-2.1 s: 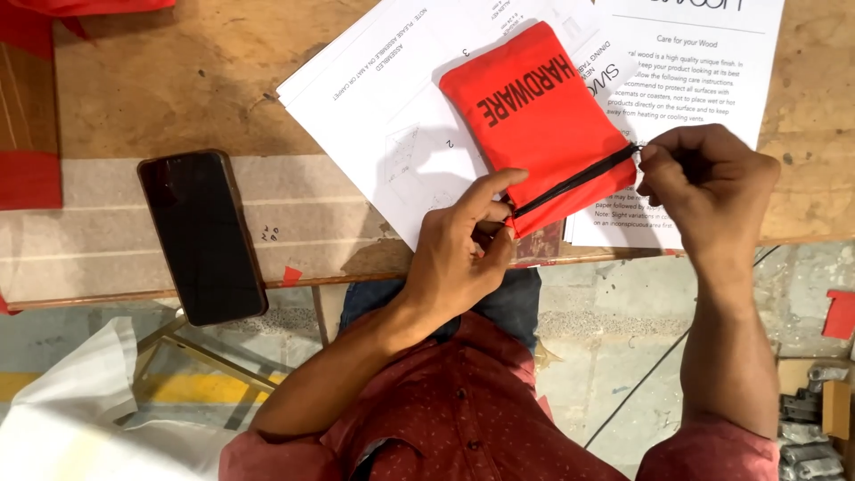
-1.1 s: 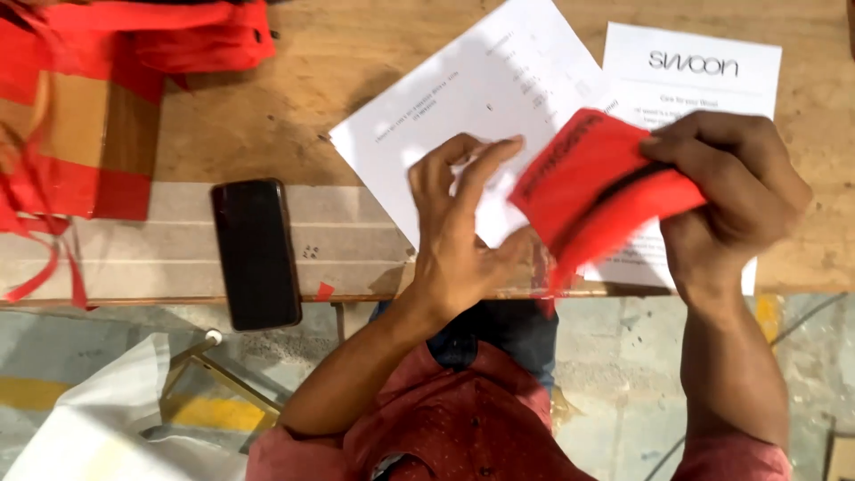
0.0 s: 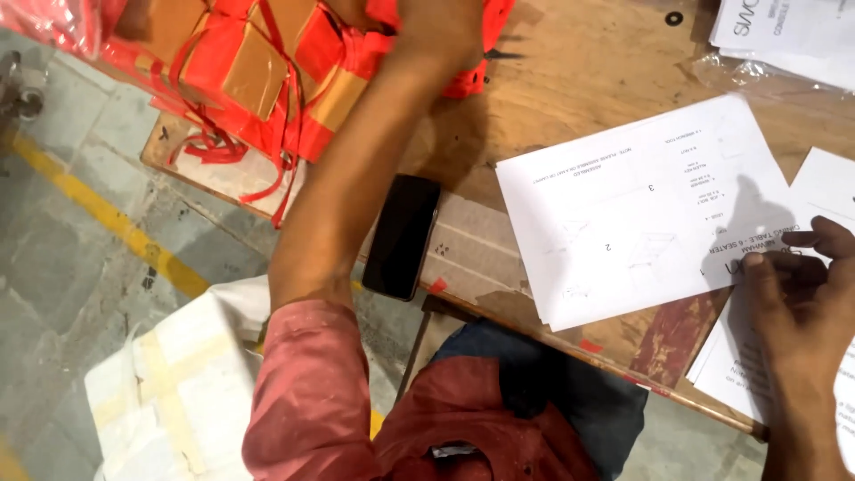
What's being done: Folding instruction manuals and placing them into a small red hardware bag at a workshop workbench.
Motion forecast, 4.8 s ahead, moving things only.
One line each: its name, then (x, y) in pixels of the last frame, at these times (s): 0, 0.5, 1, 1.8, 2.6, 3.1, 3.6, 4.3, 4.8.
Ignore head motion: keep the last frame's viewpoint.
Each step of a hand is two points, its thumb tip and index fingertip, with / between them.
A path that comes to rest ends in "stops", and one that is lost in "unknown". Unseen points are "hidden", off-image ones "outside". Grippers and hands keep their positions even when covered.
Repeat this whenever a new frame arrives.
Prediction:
white assembly instruction sheet: (641, 207) (641, 207) (655, 200) (677, 208) (680, 220) (676, 215) (641, 225) (660, 234) (717, 301)
white wood care sheet: (822, 287) (822, 287) (822, 287) (822, 287) outside outside (770, 285) (787, 308) (792, 409)
right hand: (756, 259)/(816, 230) (749, 253)/(780, 240) (792, 242)/(842, 223) outside (745, 421)/(764, 381) outside (650, 392)/(670, 366) (805, 444)/outside (803, 452)/(797, 428)

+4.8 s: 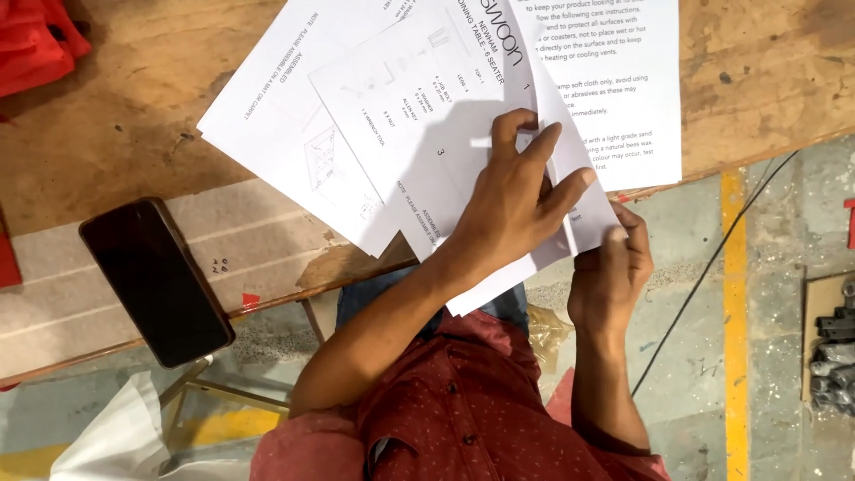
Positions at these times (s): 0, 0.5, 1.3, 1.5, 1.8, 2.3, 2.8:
white assembly instruction sheet: (481, 147) (569, 155) outside outside outside outside (517, 65)
left hand: (583, 179)/(554, 131) (476, 77)/outside (353, 55)/(326, 2) (343, 55)/outside (318, 41)/outside (461, 90)/outside (414, 52)/outside
right hand: (612, 227)/(601, 209) (729, 197)/(708, 203) (654, 4)/outside outside outside (468, 81)/(486, 42) (538, 52)/outside

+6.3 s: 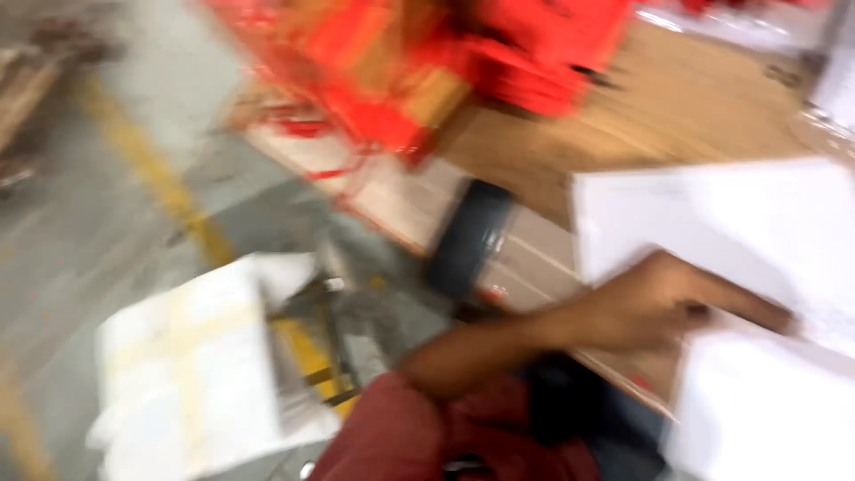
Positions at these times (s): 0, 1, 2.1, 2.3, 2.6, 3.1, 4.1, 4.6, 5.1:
white assembly instruction sheet: (761, 401) (785, 346) (786, 348) (777, 365) (778, 377) (788, 379) (827, 411) (762, 326) (776, 319)
left hand: (719, 336)/(764, 320) (723, 314)/(746, 310) (748, 354)/(787, 321) (732, 371)/(773, 337) (734, 373)/(762, 334) (731, 372)/(746, 327) (744, 411)/(748, 400) (692, 347)/(692, 343) (697, 332)/(686, 322)
right hand: (845, 356)/(812, 341) (774, 401)/(771, 385) (787, 352)/(813, 306) (773, 347)/(797, 325) (836, 357)/(843, 356) (853, 353)/outside outside outside unknown

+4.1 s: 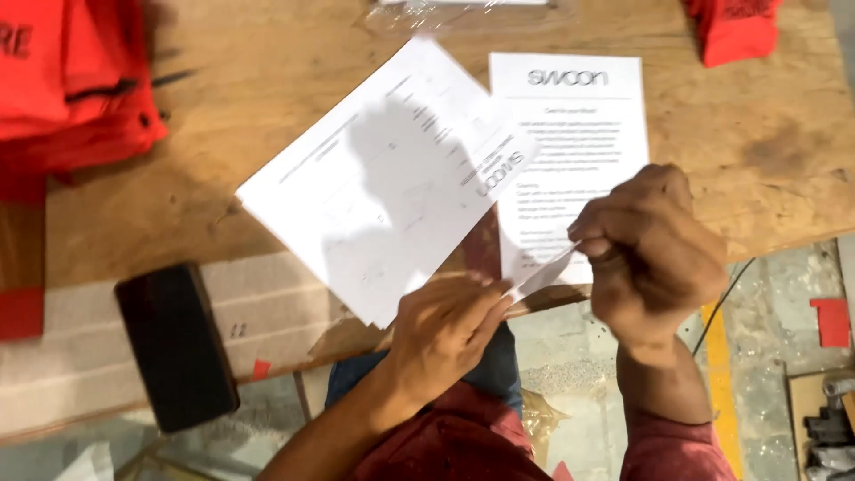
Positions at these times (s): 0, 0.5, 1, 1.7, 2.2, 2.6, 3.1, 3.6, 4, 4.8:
white assembly instruction sheet: (545, 274) (489, 212) (493, 201) (537, 351) (531, 241) (572, 208) (560, 215) (539, 243) (506, 269) (505, 266)
red zippered hardware bag: hidden (727, 12) (612, 65) (370, 176) (399, 208) (446, 209) (435, 199) (404, 186) (407, 173) (403, 161)
left hand: (510, 300)/(507, 290) (455, 267)/(454, 262) (449, 254)/(438, 250) (443, 397)/(438, 382) (473, 314)/(471, 307) (448, 223)/(388, 158) (417, 209)/(381, 151) (462, 247)/(447, 210) (453, 235)/(461, 213) (481, 195)/(479, 187)
right hand: (584, 248)/(574, 226) outside unknown

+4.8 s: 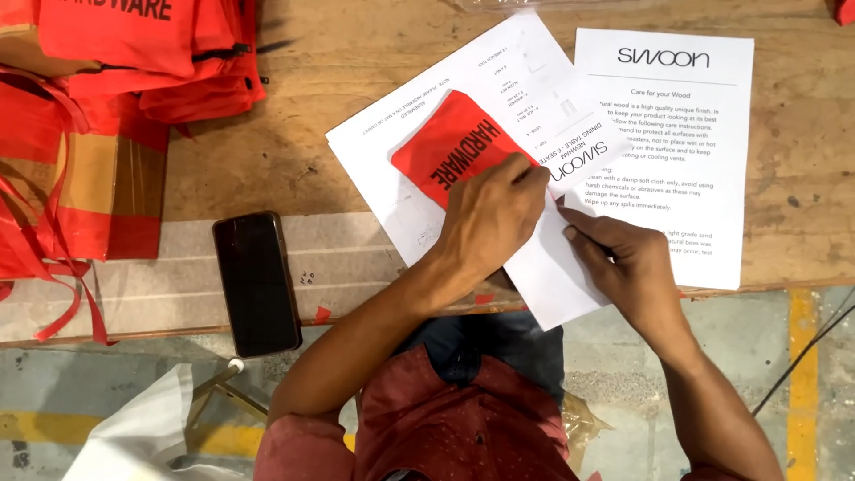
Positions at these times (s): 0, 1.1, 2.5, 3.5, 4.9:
white assembly instruction sheet: (554, 267) (560, 249) (550, 278) (566, 262) (581, 280)
red zippered hardware bag: (461, 154) (476, 175) (481, 178) (481, 188) (544, 211)
left hand: (536, 192)/(534, 184) (494, 259)/(488, 224) (523, 237)/(538, 211) (532, 243)/(537, 215) (541, 282)/(557, 262)
right hand: (569, 236)/(564, 213) (580, 209)/(580, 201) (576, 222)/(608, 201) (564, 298)/(556, 297) (585, 279)/(588, 266)

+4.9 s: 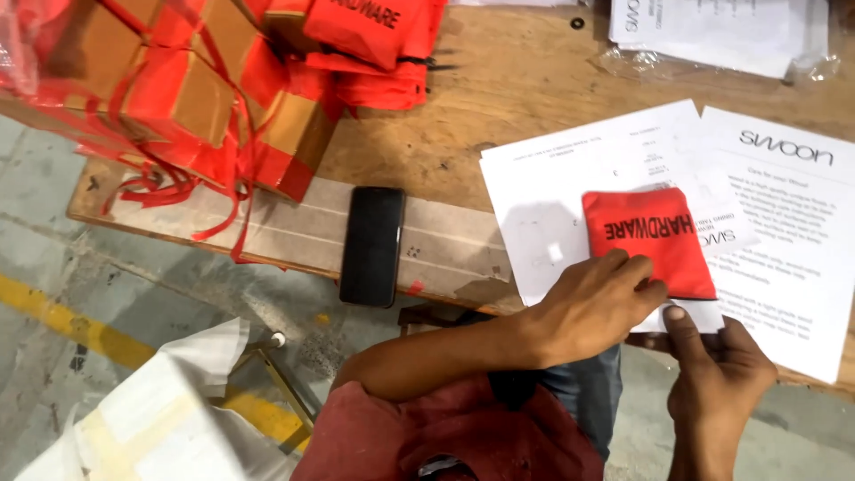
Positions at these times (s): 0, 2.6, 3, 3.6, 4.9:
red zippered hardware bag: (648, 240) (523, 152) (545, 175) (539, 219) (548, 211)
left hand: (632, 309)/(652, 292) (559, 231)/(561, 221) (570, 259)/(599, 225) (543, 312)/(540, 273) (514, 295)/(511, 235)

